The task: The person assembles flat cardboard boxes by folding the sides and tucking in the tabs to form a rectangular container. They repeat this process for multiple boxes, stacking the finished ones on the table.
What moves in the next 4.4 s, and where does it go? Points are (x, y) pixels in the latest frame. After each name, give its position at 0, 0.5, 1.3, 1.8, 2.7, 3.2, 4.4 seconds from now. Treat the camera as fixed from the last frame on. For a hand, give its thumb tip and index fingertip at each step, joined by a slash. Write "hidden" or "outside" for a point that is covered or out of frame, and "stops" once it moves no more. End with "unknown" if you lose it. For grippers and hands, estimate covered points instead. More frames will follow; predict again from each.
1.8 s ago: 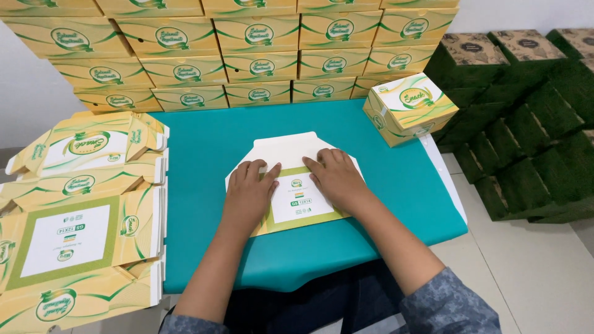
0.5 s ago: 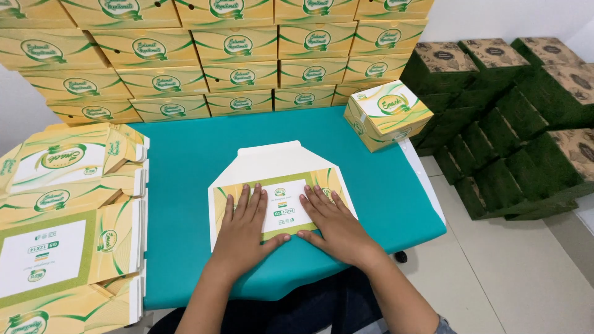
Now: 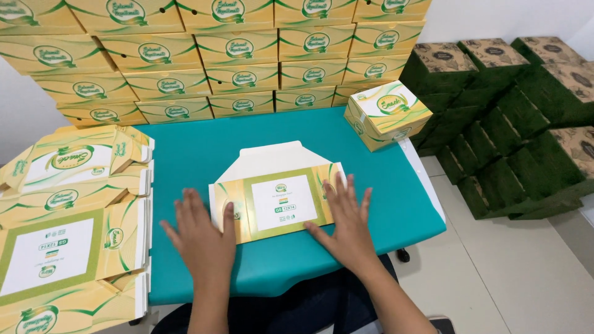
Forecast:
flat yellow and white cardboard box blank: (280, 193) (285, 194) (276, 168) (282, 184) (269, 187) stops
left hand: (235, 208)/(199, 195) (247, 245)/(202, 209) (215, 205)/(182, 177) (236, 240)/(176, 208) (294, 263)/(275, 225) (296, 269)/(273, 226) (314, 292)/(271, 232)
right hand: (307, 222)/(328, 180) (350, 203)/(351, 190) (346, 163)/(352, 158) (356, 192)/(353, 172) (323, 171)/(336, 140) (278, 256)/(273, 221) (317, 246)/(315, 218)

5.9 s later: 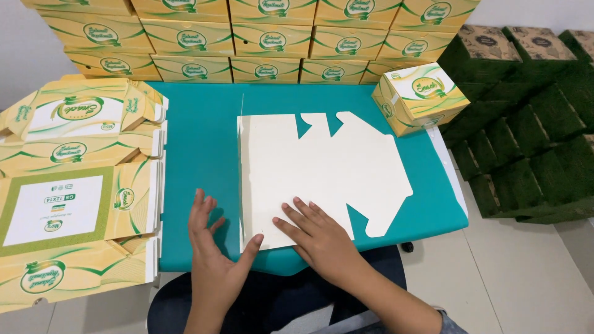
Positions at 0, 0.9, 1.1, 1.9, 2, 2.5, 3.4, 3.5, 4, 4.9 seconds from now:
flat yellow and white cardboard box blank: (314, 176) (300, 182) (301, 182) (301, 176) (301, 177) (302, 175) stops
left hand: (255, 237)/(208, 200) (202, 254)/(211, 222) (217, 216)/(204, 221) (221, 236)/(221, 211) (223, 242)/(221, 211) (227, 241)/(225, 206) (245, 243)/(233, 208) (245, 243)/(233, 208) (249, 241)/(241, 208) (271, 237)/(256, 203)
right hand: (292, 241)/(275, 220) (293, 261)/(281, 224) (293, 259)/(282, 223) (228, 249)/(219, 219) (228, 248)/(218, 218) (229, 243)/(220, 214) (257, 266)/(244, 221) (277, 265)/(262, 215) (308, 252)/(294, 218) (281, 221)/(268, 197)

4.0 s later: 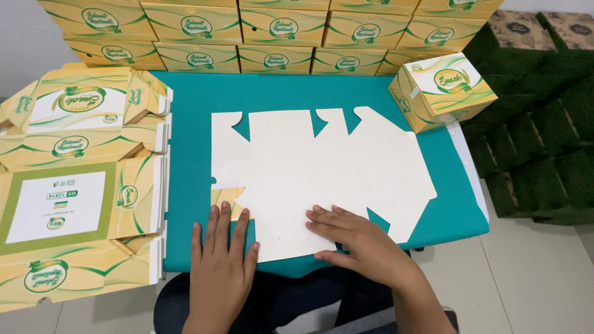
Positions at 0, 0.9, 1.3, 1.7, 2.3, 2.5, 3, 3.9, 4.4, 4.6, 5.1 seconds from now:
flat yellow and white cardboard box blank: (312, 176) (315, 173) (316, 171) (316, 170) (317, 170) (319, 170) (320, 170) (310, 161) stops
left hand: (256, 245)/(247, 210) (279, 240)/(264, 204) (277, 243)/(263, 204) (277, 242)/(266, 204) (275, 243)/(260, 205) (272, 245)/(260, 206) (272, 240)/(254, 207) (339, 229)/(323, 213) (334, 225)/(322, 198) (336, 231)/(326, 202) (331, 225)/(328, 199)
right hand: (318, 258)/(303, 222) (289, 223)/(276, 198) (295, 234)/(291, 202) (305, 230)/(312, 203) (283, 236)/(277, 209) (315, 237)/(308, 207) (328, 257)/(320, 213) (359, 197)/(358, 181) (342, 192)/(349, 172) (338, 192)/(342, 173) (321, 232)/(327, 195)

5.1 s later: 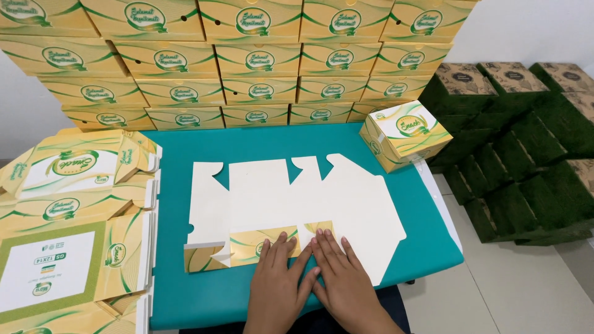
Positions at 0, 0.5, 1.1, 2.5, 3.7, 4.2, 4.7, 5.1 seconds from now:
flat yellow and white cardboard box blank: (292, 212) (292, 211) (295, 214) (293, 208) (292, 208) (292, 210) (282, 217) (323, 223)
left hand: (318, 269)/(313, 243) (321, 274)/(312, 244) (320, 273)/(314, 245) (337, 282)/(323, 248) (382, 308)/(356, 244) (373, 307)/(359, 249) outside/(344, 279) (322, 316)/(316, 274)
right hand: (310, 276)/(312, 239) (321, 279)/(330, 239) (311, 276)/(315, 241) (369, 236)/(366, 222) (365, 258)/(361, 233) (390, 263)/(384, 237) (393, 291)/(386, 262) outside/(343, 325)

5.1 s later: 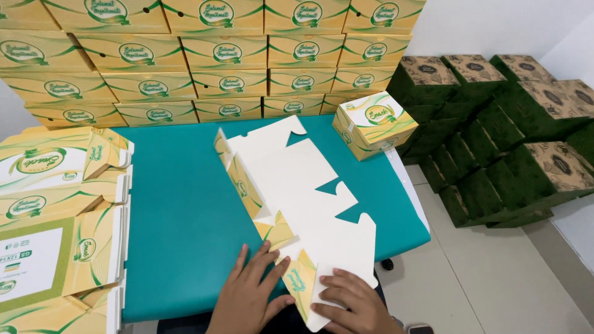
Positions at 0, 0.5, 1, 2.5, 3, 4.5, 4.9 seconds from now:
flat yellow and white cardboard box blank: (295, 208) (274, 198) (267, 198) (268, 199) (274, 211) (294, 222) (295, 222)
left hand: (295, 296)/(290, 257) (268, 325)/(260, 286) (236, 302)/(237, 298) (230, 297)/(239, 293) (223, 317)/(229, 305) (207, 279)/(192, 256) (201, 273)/(190, 252)
right hand: (319, 325)/(315, 303) (251, 309)/(269, 304) (240, 293)/(240, 287) (303, 288)/(291, 272) (319, 277)/(311, 252) (238, 264)/(238, 251) (234, 255)/(235, 228)

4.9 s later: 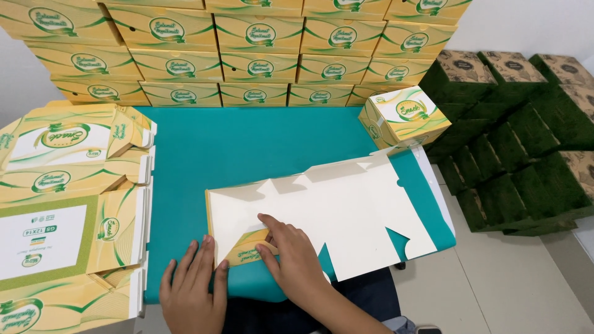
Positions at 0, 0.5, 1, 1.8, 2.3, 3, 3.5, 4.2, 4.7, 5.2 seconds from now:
flat yellow and white cardboard box blank: (320, 217) (320, 220) (321, 219) (308, 216) (303, 215) stops
left hand: (223, 262)/(213, 239) (219, 257)/(214, 238) (220, 258)/(217, 236) (253, 285)/(240, 249) (278, 274)/(258, 237) (266, 263)/(259, 243) (282, 267)/(268, 238) (275, 263)/(267, 238) stops
right hand: (257, 246)/(259, 218) (257, 248)/(246, 232) (234, 293)/(229, 253) (253, 286)/(246, 246) (303, 271)/(290, 251) (283, 242)/(290, 224) (276, 230)/(286, 197) (275, 267)/(270, 233) (274, 273)/(279, 237) (290, 277)/(280, 243)

